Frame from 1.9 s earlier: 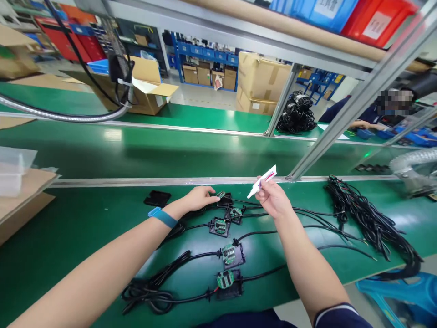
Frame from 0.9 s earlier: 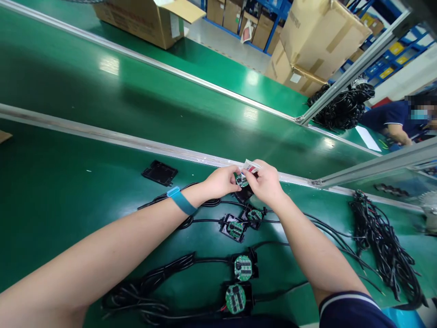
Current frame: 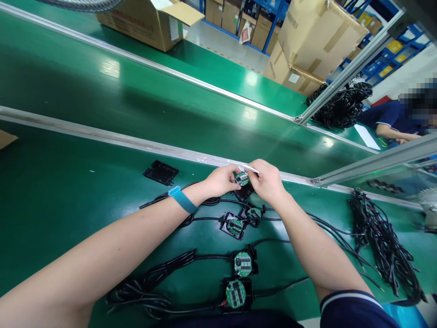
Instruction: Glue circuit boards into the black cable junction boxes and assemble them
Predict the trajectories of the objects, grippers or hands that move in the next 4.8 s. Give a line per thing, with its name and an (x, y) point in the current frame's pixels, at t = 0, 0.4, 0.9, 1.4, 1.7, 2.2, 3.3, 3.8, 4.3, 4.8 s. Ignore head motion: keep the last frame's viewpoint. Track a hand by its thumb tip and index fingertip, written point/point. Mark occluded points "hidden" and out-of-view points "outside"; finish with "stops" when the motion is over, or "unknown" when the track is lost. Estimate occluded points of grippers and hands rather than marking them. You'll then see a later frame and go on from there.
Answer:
white glue tube: (250, 169) (247, 175) (255, 173) (245, 179) (300, 183) (289, 201) (273, 206) (269, 203) (277, 208) (264, 205)
round circuit board with cables: (242, 179) (239, 178) (242, 178) (238, 178) (240, 178) (243, 168) stops
round circuit board with cables: (255, 213) (255, 213) (255, 213) (255, 213) (255, 213) (257, 200) (257, 204) (257, 204) (258, 204) (253, 201)
left hand: (240, 188)/(241, 177) (240, 188)/(240, 178) (239, 188)/(239, 178) (240, 187)/(241, 179) (239, 186)/(238, 178) (244, 193)/(239, 194) (245, 196)/(240, 199) stops
right hand: (249, 170)/(245, 174) (246, 176)/(240, 178) (250, 175)/(245, 177) (244, 178)/(237, 181) (282, 182)/(281, 190) (280, 200)/(281, 200) (269, 204)/(262, 205) (265, 202)/(260, 203) (273, 206)/(266, 208) (259, 203)/(253, 205)

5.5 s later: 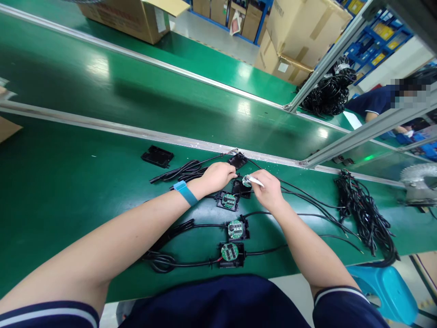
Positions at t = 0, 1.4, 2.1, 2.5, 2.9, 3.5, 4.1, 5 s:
white glue tube: (255, 181) (237, 211) (232, 207) (239, 208) (227, 210) (230, 208) (243, 213) (234, 230)
left hand: (236, 175)/(232, 179) (213, 198)/(213, 201) (213, 197)/(214, 200) (214, 197)/(213, 200) (213, 197)/(214, 199) (213, 197)/(214, 200) (214, 197)/(213, 199) (218, 227)/(217, 227)
right hand: (253, 180)/(247, 181) (234, 207)/(223, 206) (232, 204)/(221, 205) (237, 204)/(226, 205) (226, 207)/(215, 209) (230, 205)/(219, 207) (241, 209)/(231, 210) (238, 229)/(229, 236)

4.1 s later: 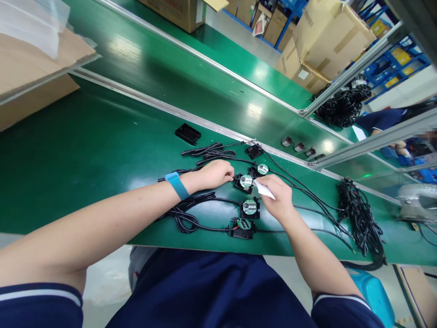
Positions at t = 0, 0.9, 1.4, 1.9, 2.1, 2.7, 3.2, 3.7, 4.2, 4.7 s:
white glue tube: (264, 190) (253, 203) (251, 204) (261, 204) (262, 207) (252, 210) (250, 210) (254, 210) (272, 215) (266, 215)
left hand: (232, 177)/(231, 180) (234, 202)/(233, 203) stops
right hand: (261, 186)/(254, 185) (256, 203)/(248, 207) (256, 203)/(248, 206) (263, 203)/(256, 207) (260, 207)/(253, 211) (255, 208)/(247, 212) (253, 209)/(245, 213) (258, 208)/(250, 212) (268, 211)/(260, 214) (266, 212)/(257, 214)

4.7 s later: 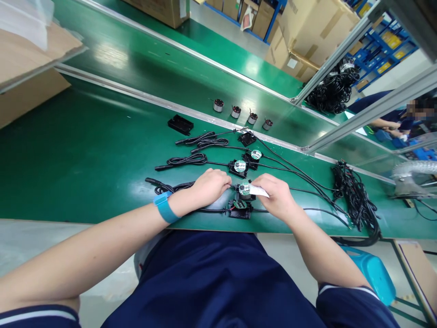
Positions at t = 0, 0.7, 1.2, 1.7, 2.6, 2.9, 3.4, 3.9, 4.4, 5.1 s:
white glue tube: (258, 190) (267, 199) (258, 199) (262, 198) (250, 193) (254, 198) (256, 204) (316, 167) (308, 155) (311, 159)
round circuit board with cables: (240, 204) (240, 208) (241, 208) (241, 207) (241, 208) (241, 208) (240, 208) (242, 208) (244, 206) (247, 212)
left hand: (229, 185)/(229, 187) (232, 210)/(234, 206) (232, 210)/(234, 206) (232, 209)/(233, 207) (231, 210)/(231, 209) (231, 210)/(232, 209) (231, 210)/(232, 208) (234, 212)/(231, 210) (233, 215)/(235, 212) (241, 206)/(237, 209)
right hand: (258, 188)/(250, 190) (256, 198)/(253, 203) (250, 198)/(249, 204) (251, 198)/(250, 204) (241, 193)/(240, 199) (245, 198)/(244, 204) (248, 203)/(246, 209) (305, 164)/(308, 167) (307, 160)/(307, 162) (257, 226)/(254, 229)

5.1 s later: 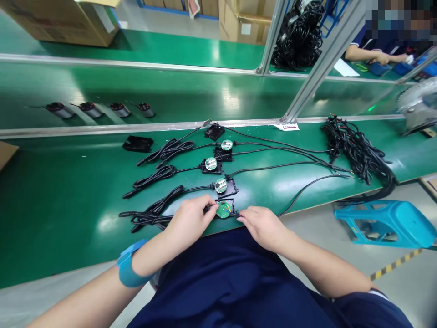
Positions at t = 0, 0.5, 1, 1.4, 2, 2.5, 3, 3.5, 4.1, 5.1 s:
left hand: (217, 205)/(215, 210) (220, 204)/(216, 206) (220, 207)/(214, 205) (222, 205)/(218, 208) (225, 203)/(219, 203) (219, 210)/(215, 200) (220, 209)/(215, 204) stops
right hand: (239, 220)/(240, 223) (238, 222)/(238, 228) (238, 226)/(238, 230) (236, 233)/(234, 239) (234, 228)/(230, 231) (235, 226)/(230, 228) (234, 230)/(229, 231) (237, 221)/(235, 224) (235, 219)/(238, 227) (234, 210)/(241, 219)

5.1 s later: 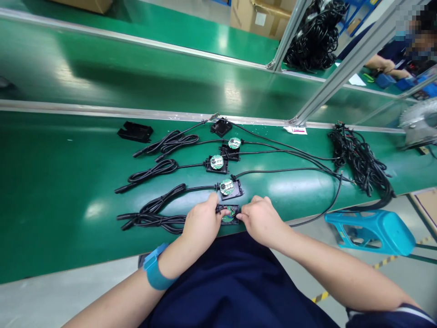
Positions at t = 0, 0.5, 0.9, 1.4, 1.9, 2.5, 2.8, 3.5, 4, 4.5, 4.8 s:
round circuit board with cables: (227, 187) (227, 187) (227, 187) (227, 187) (227, 187) (227, 187) (227, 187) (227, 187) (227, 187) (226, 188) (224, 173)
left hand: (225, 211)/(219, 207) (223, 211)/(219, 206) (224, 210)/(218, 206) (215, 219)/(215, 215) (212, 215)/(211, 225) (204, 219)/(212, 219) (207, 220)/(220, 212) (207, 228)/(225, 216) (218, 232)/(225, 222) (210, 190)/(216, 184) (210, 185)/(212, 178)
right hand: (239, 214)/(246, 224) (235, 215)/(240, 216) (229, 217)/(239, 210) (231, 217)/(238, 206) (230, 217)/(227, 214) (226, 234)/(222, 212) (227, 230)/(222, 213) (232, 229)/(228, 211) (237, 230)/(232, 220) (244, 177)/(239, 176) (250, 184)/(242, 181)

